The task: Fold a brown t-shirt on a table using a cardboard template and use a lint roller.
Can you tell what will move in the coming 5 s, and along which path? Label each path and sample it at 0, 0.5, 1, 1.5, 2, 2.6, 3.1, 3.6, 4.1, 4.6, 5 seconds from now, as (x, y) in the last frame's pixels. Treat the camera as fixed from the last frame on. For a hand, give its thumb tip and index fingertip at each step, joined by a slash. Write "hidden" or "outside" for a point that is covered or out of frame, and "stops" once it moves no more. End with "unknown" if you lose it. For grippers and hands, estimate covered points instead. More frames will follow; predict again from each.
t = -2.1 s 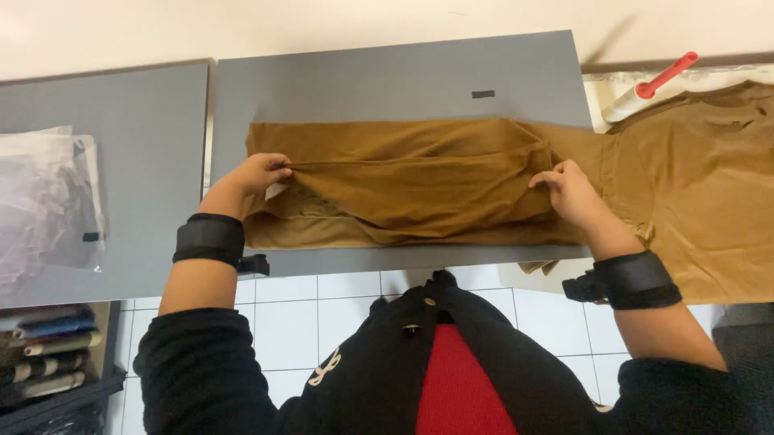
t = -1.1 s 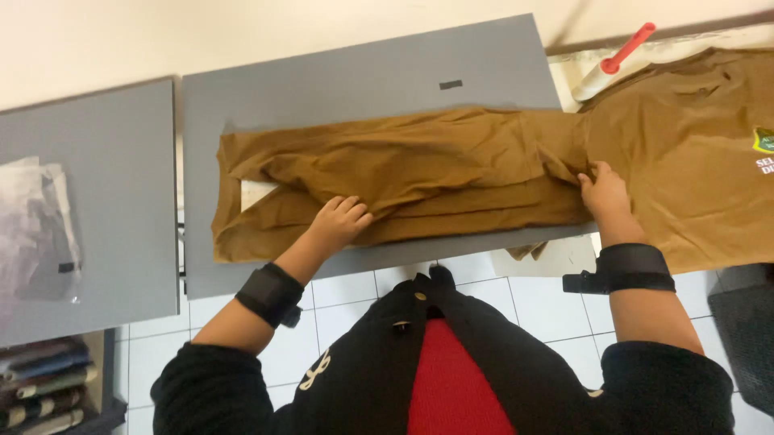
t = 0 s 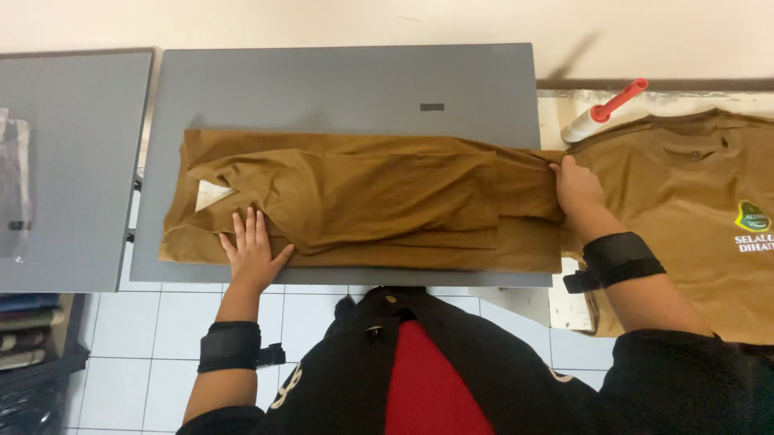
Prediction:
brown long-sleeved t-shirt: (369, 203) (359, 205) (351, 224) (353, 219) (348, 203) (323, 191) (339, 185) (327, 189) stops
lint roller with red handle: (599, 115) (599, 115) (599, 115) (599, 115) (599, 115) (599, 115) (599, 115) (599, 115) (551, 133) (592, 209) (405, 237)
left hand: (292, 246)/(256, 211) (291, 248)/(256, 213) (273, 251)/(247, 223) (198, 204)/(187, 170) (203, 192)/(202, 183) (210, 156)/(216, 137) (276, 229)/(284, 206) (279, 212)/(266, 177) (271, 233)/(239, 178) (236, 226)/(208, 188) (255, 234)/(246, 201)
right hand: (551, 165)/(565, 170) (553, 158)/(552, 169) (524, 222)/(537, 187) (482, 295)/(485, 243) (472, 212)/(489, 209) (482, 205)/(498, 176) (493, 147)/(513, 155) (515, 146)/(523, 127) (556, 136)/(559, 126) (582, 221)/(593, 244) (405, 250)/(419, 247)

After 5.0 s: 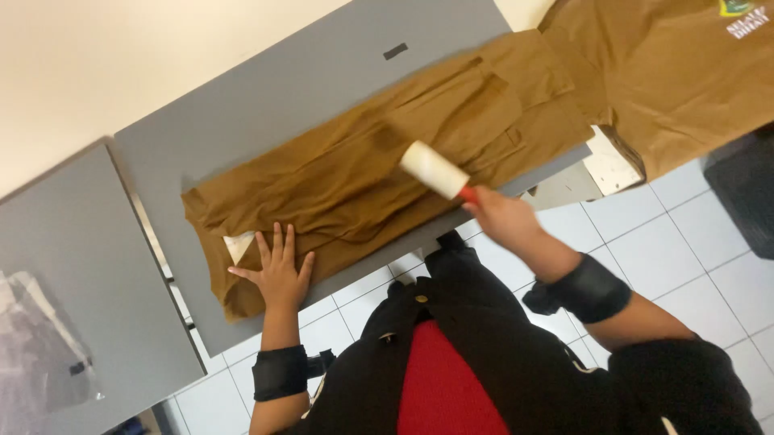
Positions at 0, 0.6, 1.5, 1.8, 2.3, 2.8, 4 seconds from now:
lint roller with red handle: (462, 191) (507, 154) (465, 200) (531, 158) (443, 201) (447, 185) (531, 94)
left hand: (313, 252)/(290, 224) (305, 249)/(284, 223) (303, 249)/(282, 221) (302, 243)/(281, 217) (299, 229)/(274, 205) (298, 228)/(268, 204) (301, 242)/(274, 220)
right hand: (470, 203)/(481, 194) (509, 162)/(527, 160) (461, 217)/(473, 209) (526, 175)/(544, 175) (471, 200)/(486, 201) (470, 183)/(489, 185) (528, 109)/(541, 112)

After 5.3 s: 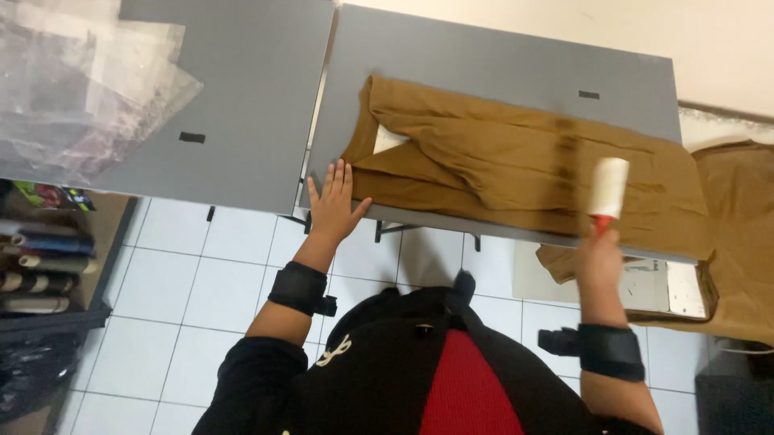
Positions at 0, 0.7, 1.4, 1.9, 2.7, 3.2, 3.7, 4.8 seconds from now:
brown long-sleeved t-shirt: (520, 167) (520, 167) (520, 167) (520, 167) (520, 167) (520, 167) (520, 167) (550, 245)
lint roller with red handle: (602, 217) (475, 177) (460, 118) (618, 115) (698, 149) hidden hidden (750, 168)
left hand: (370, 198)/(347, 163) (365, 196)/(345, 160) (359, 200)/(339, 164) (363, 200)/(343, 164) (343, 210)/(312, 181) (349, 238)/(317, 209) (353, 247)/(358, 230) (361, 213)/(346, 200)
right hand: (589, 229)/(601, 240) (473, 191)/(488, 192) (459, 125)/(472, 129) (625, 118)/(642, 120) (751, 127)/(765, 117) unknown

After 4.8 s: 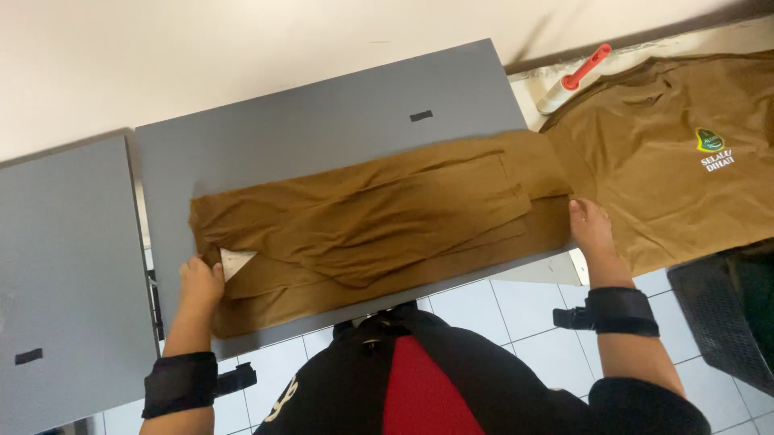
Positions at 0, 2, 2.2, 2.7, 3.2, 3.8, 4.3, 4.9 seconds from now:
brown long-sleeved t-shirt: (387, 227) (443, 212) (443, 212) (443, 212) (443, 212) (444, 211) (449, 206) (442, 205)
white cardboard folding template: (235, 261) outside (16, 299) outside (145, 282) stops
left hand: (219, 263)/(200, 256) outside outside (201, 253)/(202, 225) (394, 270)/(375, 231) (411, 247)/(389, 227) (461, 226)/(441, 194) (461, 227)/(444, 194)
right hand: (570, 202)/(576, 200) (527, 225)/(548, 213) (529, 246)/(545, 227) (497, 257)/(511, 230) (608, 216)/(635, 202) (587, 179)/(596, 183) (609, 178)/(617, 185) (606, 174)/(613, 167)

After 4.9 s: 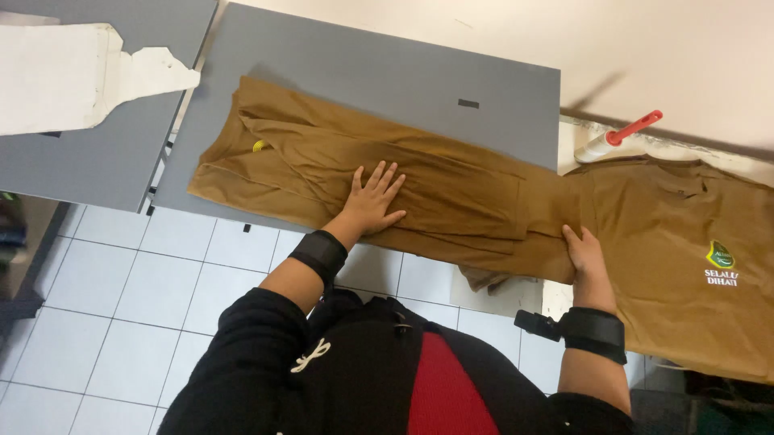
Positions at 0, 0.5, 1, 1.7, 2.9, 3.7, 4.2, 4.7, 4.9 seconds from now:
brown long-sleeved t-shirt: (393, 184) (399, 186) (348, 174) (340, 173) (339, 165) (340, 181) (337, 180) (344, 157) (345, 155)
left hand: (403, 213)/(401, 176) (401, 197)/(402, 166) (362, 162)/(378, 154) (375, 159)/(377, 128) (344, 187)/(339, 150) (369, 137)/(375, 131) (382, 135)/(378, 128) (376, 164)/(394, 142) (343, 242)/(384, 198)
right hand: (565, 227)/(578, 225) (587, 193)/(585, 189) (405, 168)/(409, 143) (446, 226)/(465, 211) (462, 179)/(468, 168) (454, 177)/(462, 180) (460, 176)/(463, 185) (427, 216)/(435, 188) (413, 236)/(427, 202)

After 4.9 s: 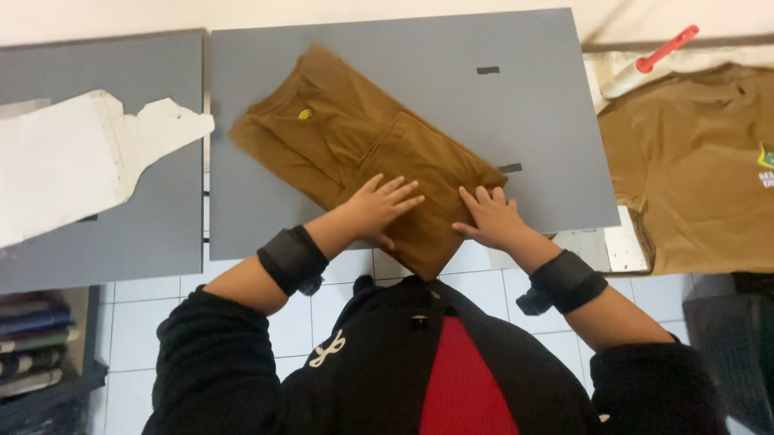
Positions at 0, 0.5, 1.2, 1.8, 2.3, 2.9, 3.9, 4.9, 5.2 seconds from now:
brown long-sleeved t-shirt: (371, 157) (351, 159) (366, 184) (360, 159) (361, 135) (359, 122) (347, 125) (352, 154) (350, 138)
left hand: (390, 246)/(422, 193) (373, 242)/(390, 221) (365, 266)/(380, 250) (304, 166)/(301, 158) (285, 121)/(287, 118) (297, 121)/(290, 94) (305, 183)/(302, 164) (314, 204)/(293, 192) (320, 170)/(299, 140)
right hand: (457, 224)/(463, 186) (466, 246)/(436, 207) (469, 196)/(459, 197) (396, 112)/(402, 105) (401, 79)/(417, 61) (405, 87)/(398, 75) (416, 155)/(408, 133) (386, 185)/(368, 154) (357, 179)/(343, 139)

